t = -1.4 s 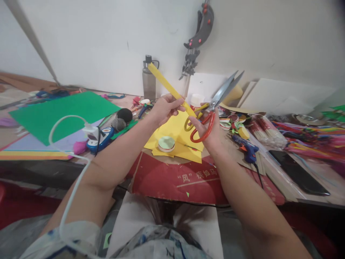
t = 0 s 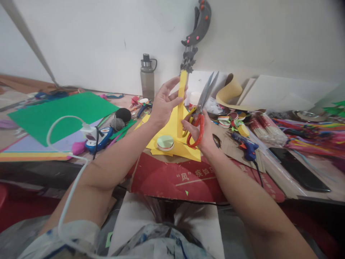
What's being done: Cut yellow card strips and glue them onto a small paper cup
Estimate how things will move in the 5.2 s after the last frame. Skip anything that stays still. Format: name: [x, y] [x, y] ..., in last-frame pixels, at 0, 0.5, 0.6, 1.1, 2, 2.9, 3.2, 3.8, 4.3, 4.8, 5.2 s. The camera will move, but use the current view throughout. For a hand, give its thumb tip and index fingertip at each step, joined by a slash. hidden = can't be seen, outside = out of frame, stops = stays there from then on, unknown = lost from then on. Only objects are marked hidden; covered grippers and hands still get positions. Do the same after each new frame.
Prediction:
yellow card strip: [181, 103] [179, 100] [176, 97] [182, 104] [183, 99] [178, 105] [179, 100] [171, 102] [170, 106] [170, 103] [174, 103]
scissors with red and yellow handles: [199, 112] [203, 108] [202, 108] [205, 109] [201, 110] [195, 113] [199, 111] [191, 116] [187, 118] [188, 118] [190, 117]
left hand: [187, 98]/[180, 79] [184, 96]/[180, 98] [179, 93]/[176, 95] [183, 101]/[182, 98] [189, 102]/[181, 107] [186, 103]/[181, 105] [188, 111]/[183, 112] [174, 87]/[170, 92] [168, 78]/[167, 88] [168, 86]/[165, 89] [178, 91]/[173, 98]
right hand: [180, 119]/[191, 113] [184, 114]/[194, 111] [185, 113]/[194, 111] [198, 104]/[196, 112] [182, 118]/[192, 110] [178, 122]/[188, 113] [180, 119]/[191, 112] [175, 126]/[183, 115] [172, 129]/[180, 117] [173, 128]/[180, 117] [175, 126]/[184, 115]

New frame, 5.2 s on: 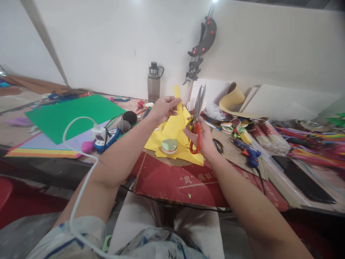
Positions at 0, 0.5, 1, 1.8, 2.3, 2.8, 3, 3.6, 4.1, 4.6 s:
yellow card strip: [180, 108] [183, 104] [176, 103] [177, 103] [180, 105] [179, 106] [182, 105] [181, 104] [182, 104] [186, 96]
scissors with red and yellow handles: [195, 122] [200, 119] [198, 128] [190, 137] stops
left hand: [184, 97]/[179, 103] [189, 104]/[181, 108] [177, 97]/[173, 101] [180, 99]/[177, 105] [191, 109]/[189, 111] [194, 112]/[192, 112] [191, 105]/[188, 111] [192, 107]/[189, 107] [195, 107]/[190, 109] [196, 111]/[196, 107]
right hand: [180, 129]/[189, 120] [183, 125]/[193, 118] [189, 125]/[194, 125] [193, 117]/[191, 119] [196, 117]/[196, 119] [199, 114]/[197, 118] [200, 114]/[199, 117] [195, 115]/[194, 118] [194, 121]/[195, 118] [194, 118]/[197, 120]

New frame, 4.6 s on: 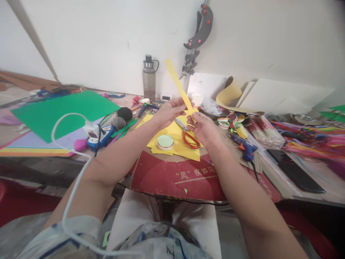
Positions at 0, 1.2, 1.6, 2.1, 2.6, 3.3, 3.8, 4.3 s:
yellow card strip: [182, 91] [180, 98] [176, 103] [177, 103] [173, 110] [179, 100] [166, 97] [168, 101]
scissors with red and yellow handles: [185, 132] [185, 132] [185, 132] [185, 132] [185, 132] [185, 132] [185, 131] [192, 123]
left hand: [191, 106]/[191, 102] [187, 104]/[181, 102] [181, 96]/[175, 96] [183, 101]/[177, 99] [175, 90]/[169, 93] [183, 101]/[176, 103] [165, 95]/[165, 95] [172, 104]/[170, 105]
right hand: [190, 113]/[193, 116] [183, 119]/[189, 119] [178, 125]/[182, 124] [175, 128]/[179, 125] [175, 129]/[177, 129] [183, 116]/[186, 122] [190, 137]/[190, 128] [191, 126]/[194, 120]

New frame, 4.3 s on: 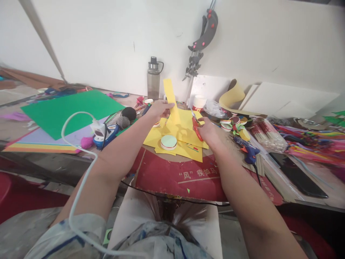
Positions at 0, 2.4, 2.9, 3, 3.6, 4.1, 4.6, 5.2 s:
yellow card strip: [172, 102] [87, 48] [120, 83] [124, 88] [143, 72] [160, 88] [178, 97] [166, 91]
scissors with red and yellow handles: [196, 124] [194, 120] [192, 120] [193, 118] [196, 115] [198, 116] [197, 113] [194, 117]
large yellow card sheet: [182, 126] [68, 80] [74, 106] [75, 111] outside hidden hidden hidden
left hand: [176, 105]/[174, 106] [100, 63]/[98, 69] unknown
right hand: [193, 127]/[197, 122] [192, 124]/[193, 120] [189, 125]/[191, 120] [190, 125]/[191, 118] [190, 122]/[192, 116] [191, 118]/[198, 115] [187, 118]/[195, 113] [187, 115]/[190, 115]

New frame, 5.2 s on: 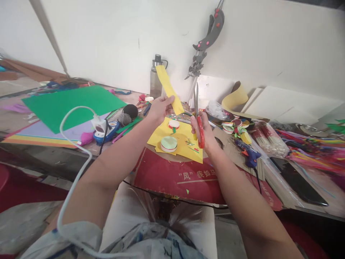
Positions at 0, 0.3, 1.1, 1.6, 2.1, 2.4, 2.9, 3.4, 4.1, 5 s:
yellow card strip: [170, 90] [160, 84] [164, 86] [165, 86] [165, 86] [165, 85] [164, 85] [163, 87] [165, 88] [168, 91]
scissors with red and yellow handles: [197, 117] [191, 122] [187, 124] stops
left hand: [177, 95]/[172, 101] [167, 87]/[163, 95] [173, 91]/[167, 98] [173, 93]/[168, 99] [173, 93]/[168, 99] [173, 92]/[168, 99] [173, 92]/[168, 99] [170, 88]/[166, 96] [173, 91]/[169, 97] [173, 93]/[168, 100]
right hand: [189, 115]/[192, 115] [182, 124]/[189, 130] [179, 125]/[187, 133] [180, 124]/[187, 134] [179, 124]/[183, 133] [178, 124]/[182, 132] [177, 124]/[181, 131] [176, 125]/[181, 133] [175, 126]/[179, 132] [175, 125]/[182, 133]

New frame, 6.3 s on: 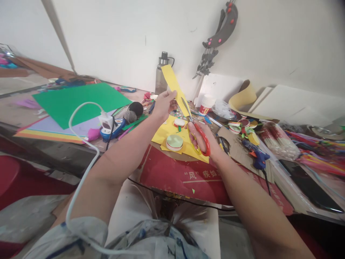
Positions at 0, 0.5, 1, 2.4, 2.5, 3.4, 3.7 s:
yellow card strip: [176, 89] [180, 95] [179, 93] [183, 96] [183, 96] [185, 100] [185, 100]
left hand: [180, 88]/[175, 96] [182, 94]/[177, 100] [182, 94]/[177, 101] [186, 96]/[179, 102] stops

